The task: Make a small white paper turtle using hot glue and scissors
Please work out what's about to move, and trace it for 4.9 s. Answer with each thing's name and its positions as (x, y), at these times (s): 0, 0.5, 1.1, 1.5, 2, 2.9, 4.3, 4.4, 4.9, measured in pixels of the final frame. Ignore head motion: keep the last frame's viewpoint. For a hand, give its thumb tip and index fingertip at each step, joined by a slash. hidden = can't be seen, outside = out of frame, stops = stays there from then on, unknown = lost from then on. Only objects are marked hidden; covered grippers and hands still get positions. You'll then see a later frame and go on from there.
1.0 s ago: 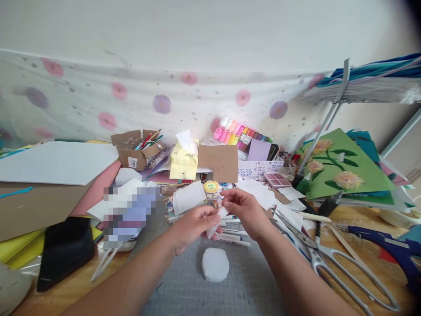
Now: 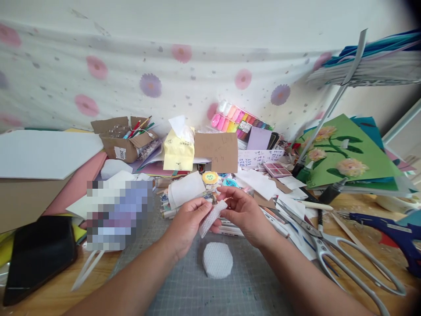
white paper strip: (212, 218) (212, 217) (214, 215) (218, 219) (223, 203) (214, 199) (210, 201) (212, 211) (211, 216)
left hand: (216, 201)/(217, 211) (215, 203)/(211, 213) (222, 210)/(217, 215) (222, 212)/(218, 224) (217, 210)/(215, 217) (204, 195)/(200, 194) (215, 202)/(210, 209) (214, 201)/(210, 207) (211, 201)/(210, 207)
right hand: (220, 212)/(218, 191) (221, 211)/(219, 191) (224, 200)/(221, 191) (226, 197)/(227, 189) (233, 190)/(236, 185) (230, 200)/(229, 190) (213, 211)/(215, 213) (232, 216)/(231, 212) (331, 257)/(324, 233)

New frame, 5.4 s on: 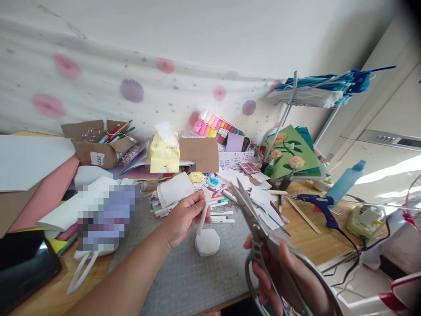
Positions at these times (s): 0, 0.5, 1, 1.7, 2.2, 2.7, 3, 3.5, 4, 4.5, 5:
large silver scissors: (261, 239) (249, 253) (250, 256) (251, 257) (279, 224) (279, 219) (283, 220) stops
white paper strip: (204, 213) (206, 217) (208, 218) (205, 220) (203, 218) (202, 213) (205, 217) (213, 217) (207, 213) (210, 211) (212, 207)
left hand: (208, 199)/(205, 208) (211, 204)/(208, 215) (213, 208)/(210, 218) (215, 212)/(209, 222) (212, 204)/(205, 214) (208, 203)/(202, 207) (213, 211)/(207, 212) (201, 215)/(193, 220) (211, 201)/(209, 215) (214, 213)/(207, 223) (213, 212)/(208, 219)
right hand: (279, 242)/(247, 248) (264, 257)/(236, 269) (261, 257)/(238, 265) (263, 261)/(239, 265) (272, 229)/(273, 216) (284, 223)/(285, 213) (237, 212)/(235, 206) (217, 202)/(221, 208) (210, 218)/(205, 218) (212, 211)/(212, 210) (213, 209)/(216, 201)

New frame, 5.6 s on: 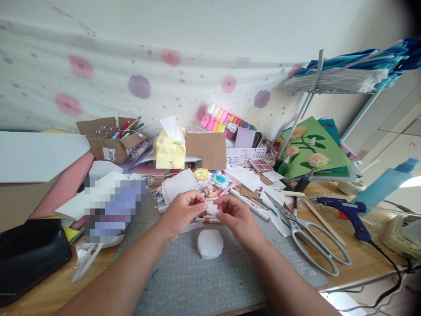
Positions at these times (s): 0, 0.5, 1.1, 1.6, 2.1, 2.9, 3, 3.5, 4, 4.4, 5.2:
large silver scissors: (297, 226) (297, 226) (297, 226) (297, 226) (297, 226) (300, 229) (299, 227) (261, 242) (229, 251) (227, 248) (227, 246)
white paper strip: (212, 209) (211, 205) (208, 203) (208, 203) (209, 202) (207, 202) (207, 201) (203, 197) stops
left hand: (210, 205)/(206, 207) (207, 196)/(205, 202) (210, 198)/(207, 204) (211, 198)/(208, 205) (212, 200)/(207, 205) (209, 196)/(205, 203) (208, 195)/(204, 203) (205, 193)/(199, 202) stops
right hand: (216, 215)/(216, 205) (215, 209)/(218, 200) (212, 208)/(215, 200) (211, 210)/(215, 200) (212, 209)/(217, 199) (306, 236)/(306, 225) (308, 239)/(308, 225) (274, 272)/(252, 237) (233, 273)/(224, 255) (231, 270)/(223, 257) (230, 266)/(222, 253)

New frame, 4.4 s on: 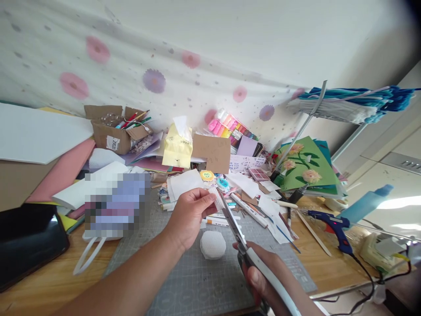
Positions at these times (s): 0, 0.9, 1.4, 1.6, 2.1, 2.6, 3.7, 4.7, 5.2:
large silver scissors: (243, 248) (243, 246) (242, 246) (243, 247) (242, 246) (241, 245) hidden (247, 258) outside
white paper strip: (216, 199) (215, 198) (215, 197) (215, 198) (215, 199) (215, 201) (217, 205) (222, 210) (150, 253)
left hand: (217, 194)/(213, 202) (216, 194)/(213, 200) (216, 193)/(213, 201) (217, 194)/(213, 200) (217, 193)/(212, 200) (219, 196)/(213, 204) (221, 199)/(211, 206) (227, 206)/(217, 210) (159, 248)/(143, 261)
right hand: (248, 268)/(232, 257) (247, 264)/(230, 253) (243, 265)/(230, 255) (242, 268)/(230, 257) (244, 271)/(230, 253) (245, 270)/(230, 248) unknown

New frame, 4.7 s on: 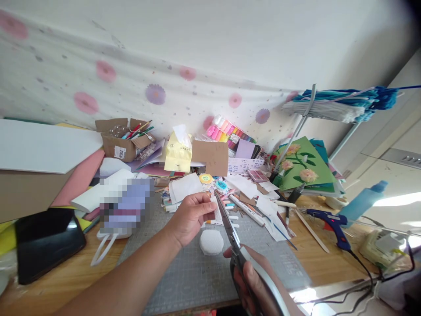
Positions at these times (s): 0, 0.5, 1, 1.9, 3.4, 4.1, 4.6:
large silver scissors: (237, 250) outside (318, 256) (313, 244) stops
white paper strip: (216, 209) (153, 244) (121, 268) (228, 295) outside outside outside
left hand: (220, 205)/(211, 209) (161, 240)/(148, 251) (125, 263)/(116, 270) (232, 285)/(227, 306) outside outside outside
right hand: (246, 264)/(230, 255) outside (315, 261)/(313, 245) (281, 274)/(262, 263) outside/(239, 291) (247, 313)/(239, 297) outside/(224, 309)

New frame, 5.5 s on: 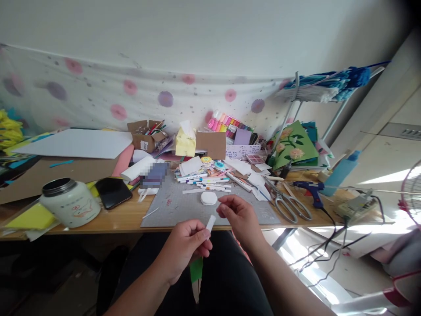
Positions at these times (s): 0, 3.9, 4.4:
large silver scissors: (281, 197) (242, 230) (245, 224)
white paper strip: (210, 224) (219, 200) (224, 198)
left hand: (212, 227)/(208, 239) (218, 206)/(213, 207) (224, 203)/(220, 204)
right hand: (221, 204)/(219, 202) (253, 249)/(239, 251) (253, 236)/(242, 245)

